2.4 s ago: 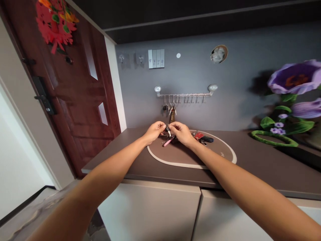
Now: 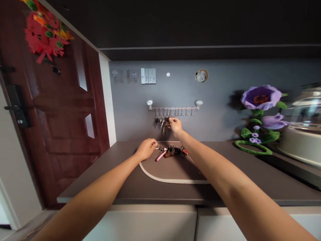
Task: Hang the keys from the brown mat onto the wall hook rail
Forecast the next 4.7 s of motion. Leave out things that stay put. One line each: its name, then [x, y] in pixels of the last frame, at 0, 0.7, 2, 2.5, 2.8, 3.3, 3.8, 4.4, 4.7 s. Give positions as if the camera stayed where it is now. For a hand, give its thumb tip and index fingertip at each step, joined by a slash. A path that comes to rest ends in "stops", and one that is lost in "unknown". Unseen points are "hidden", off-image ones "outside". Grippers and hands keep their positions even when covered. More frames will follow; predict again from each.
small silver key bunch: [160, 149] [160, 149] [160, 149] [157, 146] [156, 145] [157, 140] [159, 140] [160, 139] [162, 139]
left hand: [156, 144]/[157, 147] [156, 145]/[157, 147] [155, 146]/[156, 148] [152, 142]/[153, 144] [152, 138]/[151, 143] [151, 133]/[152, 137] [153, 132]/[153, 137] [153, 133]/[154, 138] [158, 137]/[158, 142]
right hand: [170, 118]/[169, 120] [169, 129]/[170, 128] [164, 145]/[162, 143] [164, 146]/[162, 145] [163, 146]/[161, 145] [160, 142]/[159, 141] [161, 142]/[160, 143] [164, 136]/[164, 138] [165, 135]/[165, 137]

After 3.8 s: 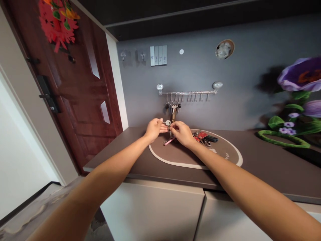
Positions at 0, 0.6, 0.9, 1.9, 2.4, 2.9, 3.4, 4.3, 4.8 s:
small silver key bunch: [169, 125] [170, 125] [173, 125] [183, 117] [183, 107] stops
left hand: [163, 118]/[163, 123] [163, 119]/[164, 125] [168, 123]/[168, 128] [170, 131]/[171, 133] [170, 131]/[171, 133] [170, 130]/[170, 134] [169, 130]/[169, 132] [177, 135]/[174, 136] [173, 138]/[168, 143]
right hand: [171, 128]/[171, 129] [175, 123]/[174, 125] [176, 121]/[175, 123] [185, 113]/[186, 113] [186, 103]/[185, 100] [184, 107]/[183, 104] [184, 109]/[183, 108] [183, 131]/[182, 126] [182, 134]/[180, 133]

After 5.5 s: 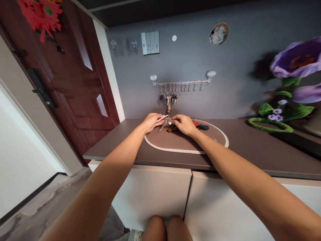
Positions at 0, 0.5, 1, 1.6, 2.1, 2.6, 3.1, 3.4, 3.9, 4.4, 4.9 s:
keys with pink loop strap: [163, 118] [163, 115] [163, 114] [170, 124] [165, 127] [167, 125] [173, 117] [177, 107] [178, 99] [177, 102] [179, 103]
left hand: [163, 116]/[163, 117] [162, 112]/[165, 113] [162, 109]/[162, 113] [162, 110]/[162, 112] [170, 113]/[169, 114] [171, 112]/[170, 113] [169, 114]/[171, 115] [171, 116]/[172, 120] [170, 117]/[172, 122] stops
right hand: [174, 121]/[171, 120] [172, 117]/[171, 116] [174, 113]/[174, 115] [176, 110]/[176, 112] [172, 113]/[171, 113] [173, 113]/[173, 115] [180, 107]/[179, 110] [184, 96]/[184, 99] [186, 90]/[186, 92] [185, 93]/[184, 94] [185, 97]/[184, 97]

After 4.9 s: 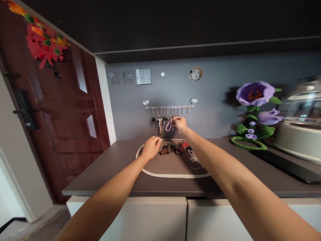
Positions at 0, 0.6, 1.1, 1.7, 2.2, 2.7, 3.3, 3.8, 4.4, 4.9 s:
keys with black oval fob: [176, 149] [176, 149] [176, 149] [176, 149] [170, 145] [169, 145] [167, 143] [166, 143] [176, 137] [180, 138]
left hand: [161, 140]/[162, 143] [168, 143]/[168, 144] [176, 151]/[169, 149] [169, 148]/[167, 152] [165, 139]/[166, 143] [162, 132]/[163, 134] [156, 127]/[157, 128] [157, 127]/[158, 128] [164, 133]/[165, 133] [175, 143]/[176, 141]
right hand: [173, 119]/[173, 119] [176, 129]/[175, 125] [179, 140]/[177, 138] [178, 141]/[174, 139] [178, 142]/[174, 140] [177, 142]/[173, 140] [171, 138]/[168, 137] [167, 138]/[166, 139] [181, 127]/[178, 130] [183, 127]/[181, 129]

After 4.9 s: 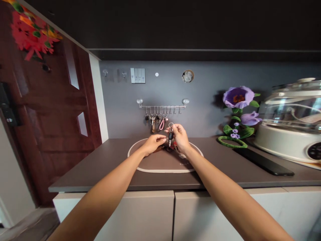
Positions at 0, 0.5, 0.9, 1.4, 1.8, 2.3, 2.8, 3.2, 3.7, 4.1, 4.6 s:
keys with black oval fob: [171, 135] [173, 127] [169, 118] [168, 121] stops
keys with brown leather strap: [157, 148] [157, 148] [157, 148] [157, 148] [157, 148] [157, 148] [157, 148] [159, 148] [161, 145] [157, 141] [155, 137]
left hand: [166, 140]/[168, 138] [160, 137]/[161, 140] [161, 138]/[162, 141] [161, 138]/[162, 141] [160, 137]/[160, 140] [157, 137]/[157, 139] [158, 141]/[160, 140] [162, 149]/[161, 149] [161, 144]/[158, 146] [158, 135]/[157, 138] [153, 128]/[155, 128]
right hand: [174, 125]/[172, 127] [173, 119]/[172, 120] [171, 112]/[171, 113] [170, 114]/[170, 115] [169, 115]/[169, 117] [169, 120]/[169, 119] [169, 131]/[168, 130] [168, 140]/[166, 138] [167, 140]/[164, 139] [167, 140]/[163, 139] [163, 138]/[160, 136]

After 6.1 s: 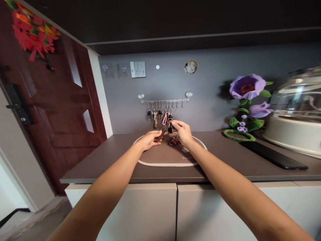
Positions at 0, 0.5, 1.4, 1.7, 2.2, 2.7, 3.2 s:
keys with brown leather strap: [167, 129] [173, 127] [175, 114] [173, 113] [174, 115] stops
left hand: [162, 132]/[164, 133] [170, 135]/[169, 140] [164, 132]/[165, 137] stops
right hand: [173, 122]/[170, 122] [178, 118]/[176, 120] [178, 103]/[178, 107] [176, 103]/[175, 105] [177, 106]/[176, 108] [177, 108]/[177, 110] [177, 112]/[178, 109]

